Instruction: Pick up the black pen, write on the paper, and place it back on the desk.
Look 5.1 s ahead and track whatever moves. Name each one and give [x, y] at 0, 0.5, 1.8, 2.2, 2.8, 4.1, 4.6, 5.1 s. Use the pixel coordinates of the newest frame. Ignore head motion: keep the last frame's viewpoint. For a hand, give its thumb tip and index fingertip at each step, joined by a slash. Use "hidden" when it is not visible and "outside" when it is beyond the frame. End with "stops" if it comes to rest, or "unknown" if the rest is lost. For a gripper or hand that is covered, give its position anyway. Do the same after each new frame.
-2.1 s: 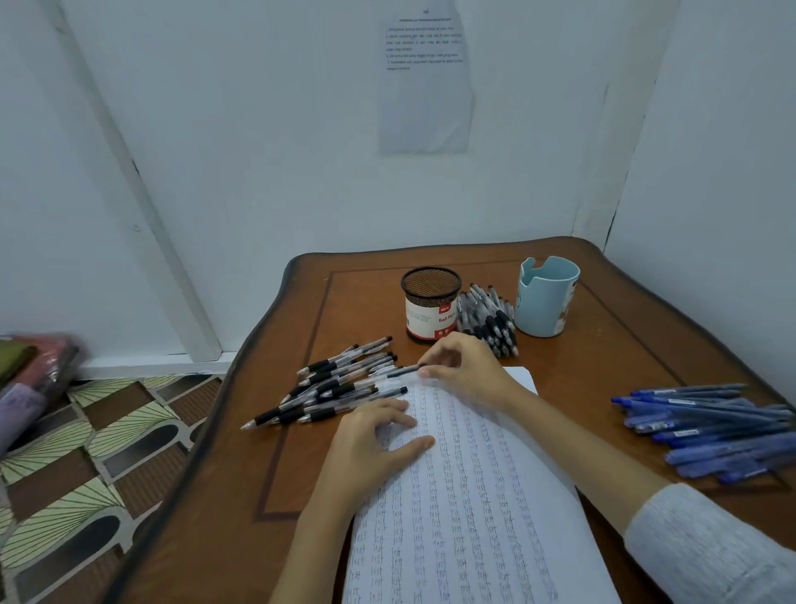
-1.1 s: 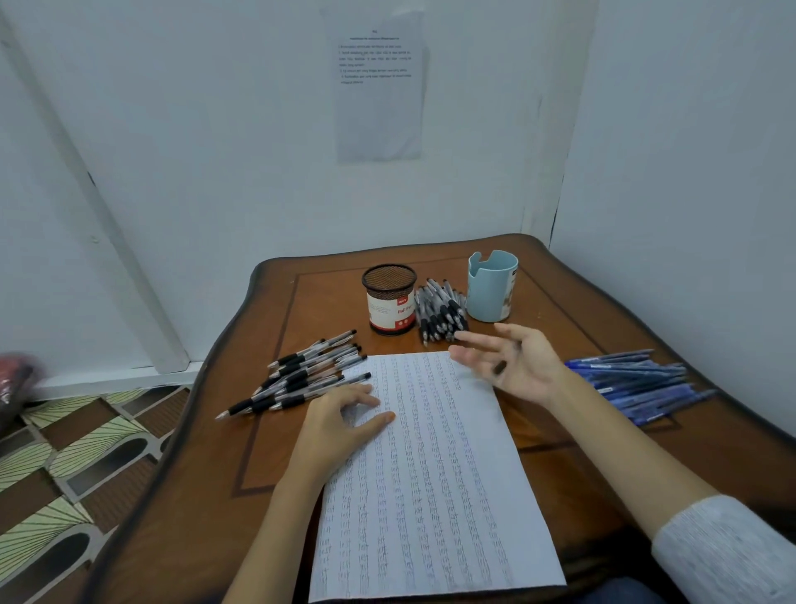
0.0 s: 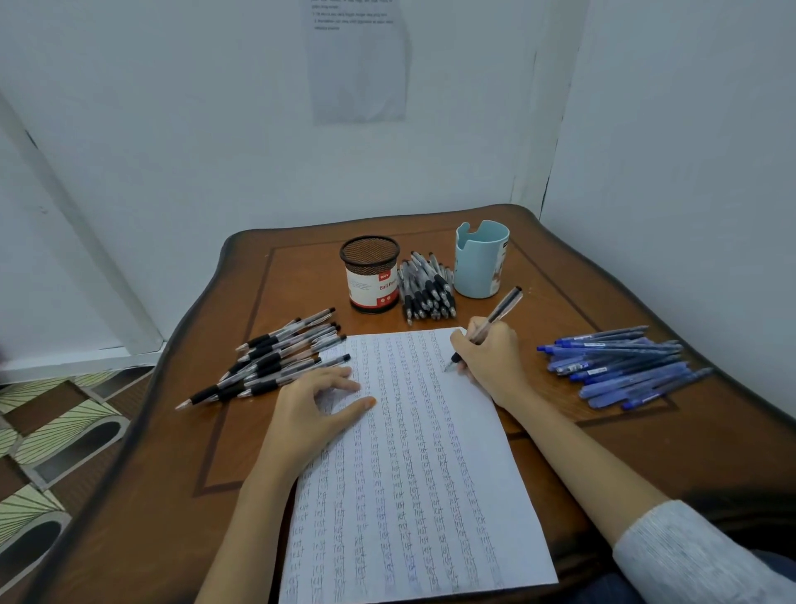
black grip pen: [485, 328] [484, 331] [486, 331] [493, 325] [468, 326] [421, 283] hidden hidden
black grip pen: [296, 377] [296, 377] [296, 377] [296, 377] [296, 377] [296, 377] [296, 377] [330, 349]
right hand: [454, 332]/[464, 349] [454, 341]/[466, 352] [457, 340]/[468, 350] [473, 300]/[467, 312] [464, 311]/[450, 319] [413, 278]/[415, 267] [349, 352]/[345, 343] [373, 328]/[371, 326]

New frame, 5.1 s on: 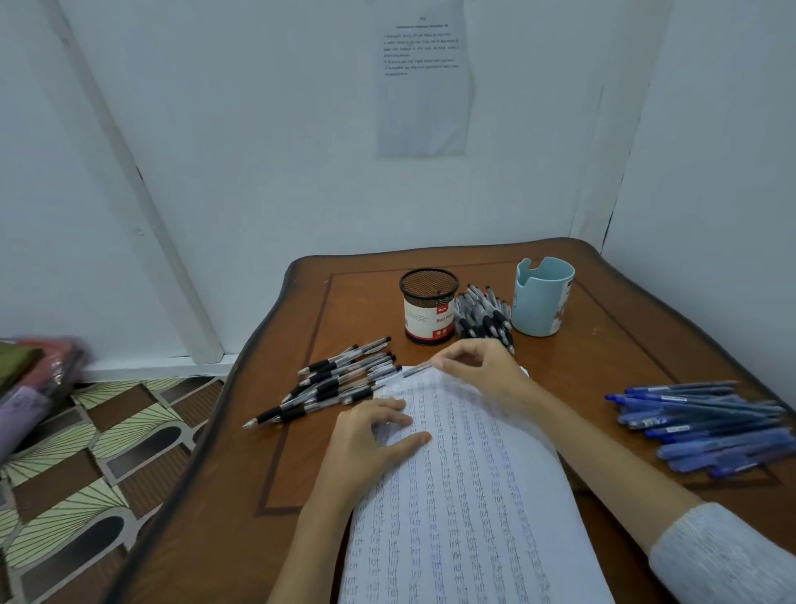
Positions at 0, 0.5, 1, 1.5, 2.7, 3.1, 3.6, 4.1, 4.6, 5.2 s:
black grip pen: [388, 380] [553, 362] [561, 366] [566, 375] [549, 379] [550, 379] [552, 379] [556, 377] [552, 382] [529, 393]
right hand: [432, 362]/[429, 360] [552, 295]/[532, 294] [568, 348]/[524, 358] [509, 358]/[530, 387] [516, 388]/[534, 399] [518, 388]/[532, 398] [519, 386]/[532, 398] [523, 387]/[536, 398] [545, 348]/[532, 354] [513, 369]/[517, 348]

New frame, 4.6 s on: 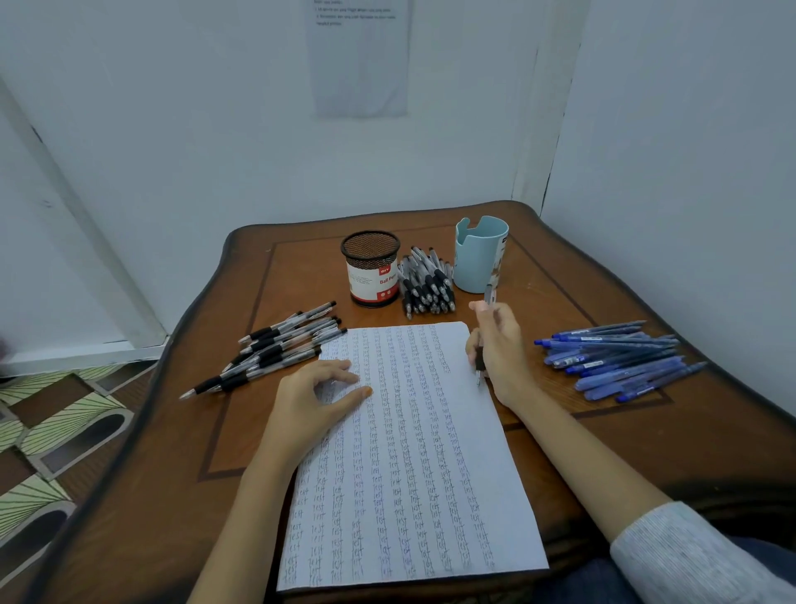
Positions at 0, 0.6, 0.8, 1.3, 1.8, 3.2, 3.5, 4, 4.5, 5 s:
black grip pen: [485, 330] [464, 343] [463, 339] [444, 297] [424, 275] hidden hidden hidden hidden hidden
black grip pen: [298, 350] [298, 350] [298, 350] [298, 350] [298, 350] [371, 317] [461, 328] [491, 356] [504, 323] [489, 328]
right hand: [479, 300]/[468, 307] [450, 322]/[454, 302] [453, 323]/[455, 300] [436, 280]/[439, 272] [418, 261]/[418, 256] [397, 295]/[394, 290] [472, 263]/[453, 259] [479, 303]/[458, 291] [475, 309]/[470, 327] [459, 343]/[466, 355]

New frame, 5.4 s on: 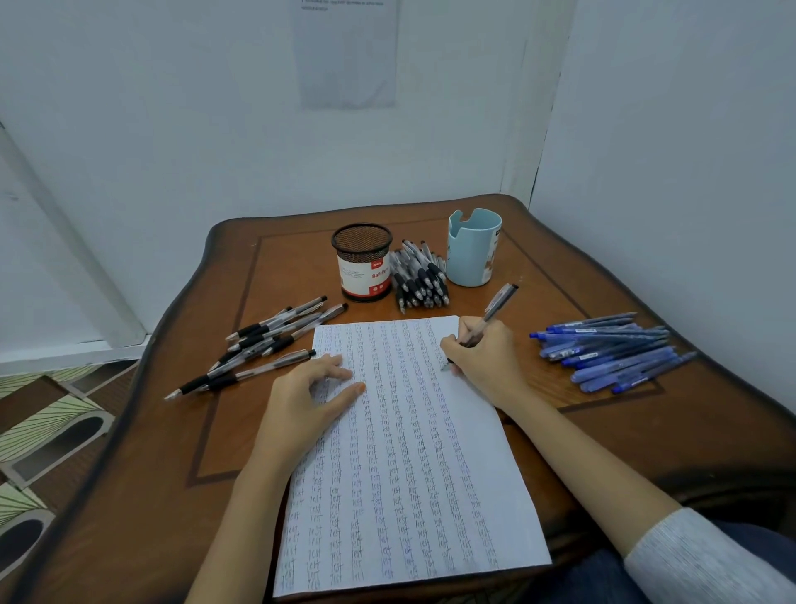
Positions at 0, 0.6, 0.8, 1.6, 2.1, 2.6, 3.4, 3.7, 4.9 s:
black grip pen: [480, 326] [486, 325] [485, 325] [489, 324] [488, 320] [468, 335] [430, 275] [422, 254] hidden
right hand: [449, 339]/[464, 350] [453, 338]/[468, 349] [452, 339]/[463, 350] [456, 336]/[468, 347] [480, 299]/[458, 306] [454, 313]/[457, 289] [435, 279]/[435, 270] [421, 252]/[427, 243] [346, 319]/[345, 316]

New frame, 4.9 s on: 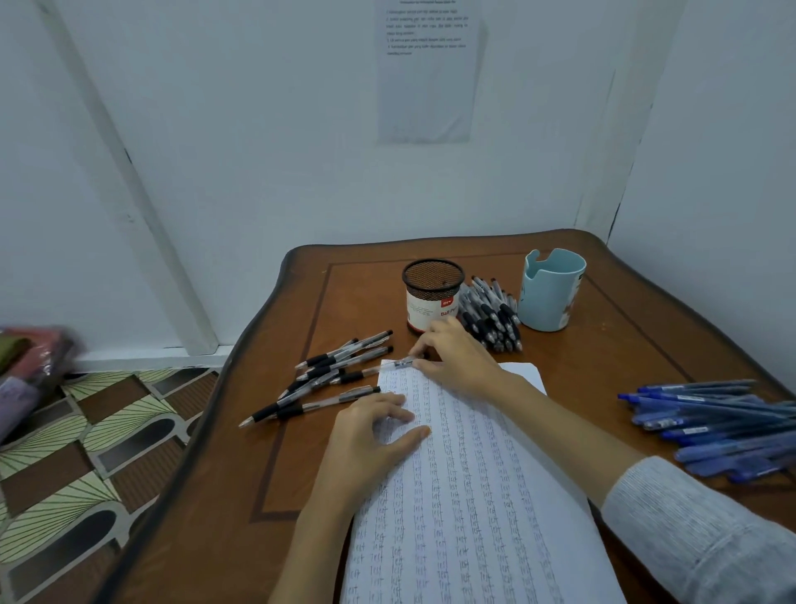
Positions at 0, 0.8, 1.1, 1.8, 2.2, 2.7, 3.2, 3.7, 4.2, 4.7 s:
black grip pen: [372, 371] [589, 384] [590, 351] [580, 373] [575, 379] [570, 381] [573, 380] [573, 380] [586, 379] [552, 388]
right hand: [412, 357]/[411, 353] [585, 304]/[574, 334] [597, 343]/[540, 356] [526, 362]/[543, 389] [539, 384]/[558, 398] [531, 387]/[553, 399] [535, 384]/[555, 397] [538, 383]/[555, 397] [565, 344]/[551, 360] [536, 363]/[525, 350]

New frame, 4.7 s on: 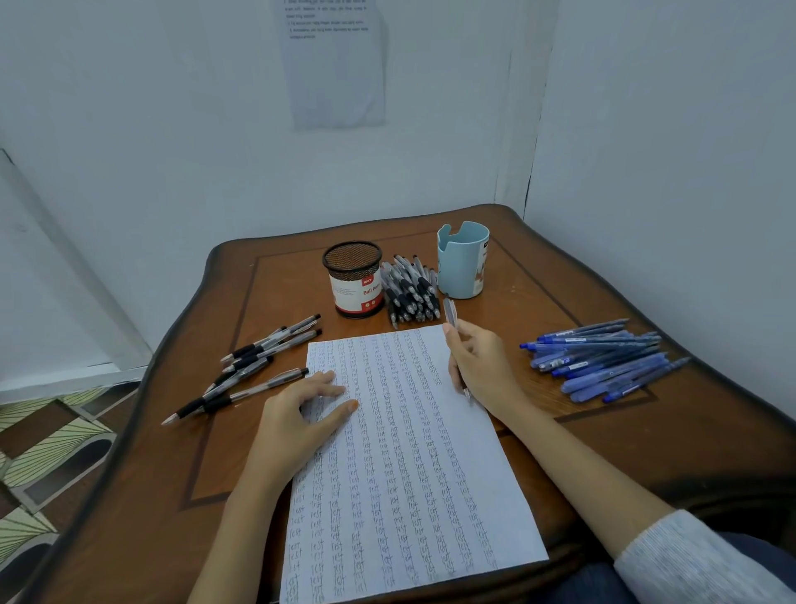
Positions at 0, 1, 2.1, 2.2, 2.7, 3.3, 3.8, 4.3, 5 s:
black grip pen: [458, 345] [410, 266] hidden hidden hidden hidden hidden hidden hidden
black grip pen: [254, 391] [254, 391] [254, 391] [254, 391] [280, 369] [450, 361] [487, 344] [493, 337] [478, 339]
left hand: [353, 407]/[348, 388] [355, 404]/[347, 388] [255, 425]/[255, 414] [258, 429]/[253, 416] [264, 433]/[261, 429] [280, 437]/[279, 424] [301, 421]/[292, 400] [346, 399]/[345, 379] [348, 406]/[344, 376]
right hand: [446, 326]/[439, 316] [411, 272]/[416, 263] [316, 367]/[309, 351] [299, 373]/[299, 341] [304, 351]/[304, 348] [441, 304]/[428, 298] [481, 316]/[452, 348] [442, 337]/[465, 357] [448, 350]/[463, 363]

